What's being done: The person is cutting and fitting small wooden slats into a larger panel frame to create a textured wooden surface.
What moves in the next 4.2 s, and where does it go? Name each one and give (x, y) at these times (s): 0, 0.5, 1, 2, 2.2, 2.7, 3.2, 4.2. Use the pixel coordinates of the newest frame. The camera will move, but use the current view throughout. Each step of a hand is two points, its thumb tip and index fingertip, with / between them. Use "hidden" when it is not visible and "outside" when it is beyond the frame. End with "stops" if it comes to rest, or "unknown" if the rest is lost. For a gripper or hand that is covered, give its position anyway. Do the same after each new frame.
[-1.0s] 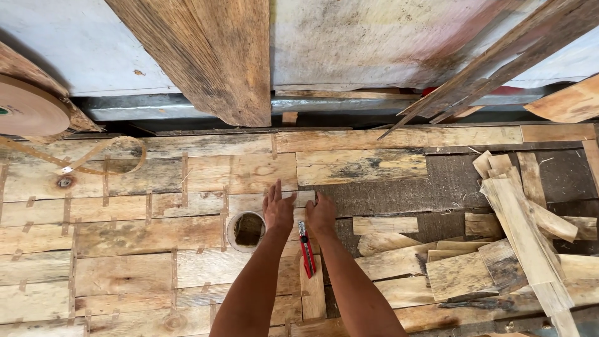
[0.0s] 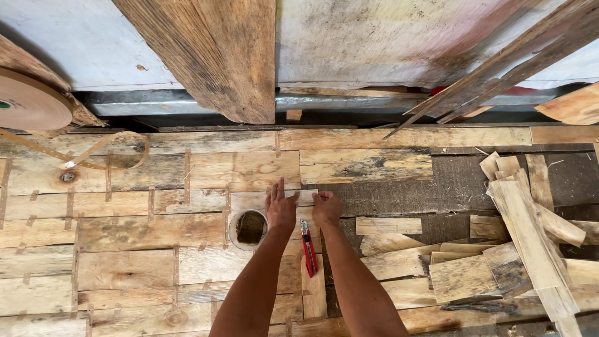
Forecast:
right hand: (313, 194)/(318, 195) (313, 198)/(320, 196) (311, 197)/(316, 200) (306, 195)/(315, 198) (301, 195)/(309, 196) (313, 204)/(326, 192) (311, 199)/(318, 199) (314, 197)/(322, 187)

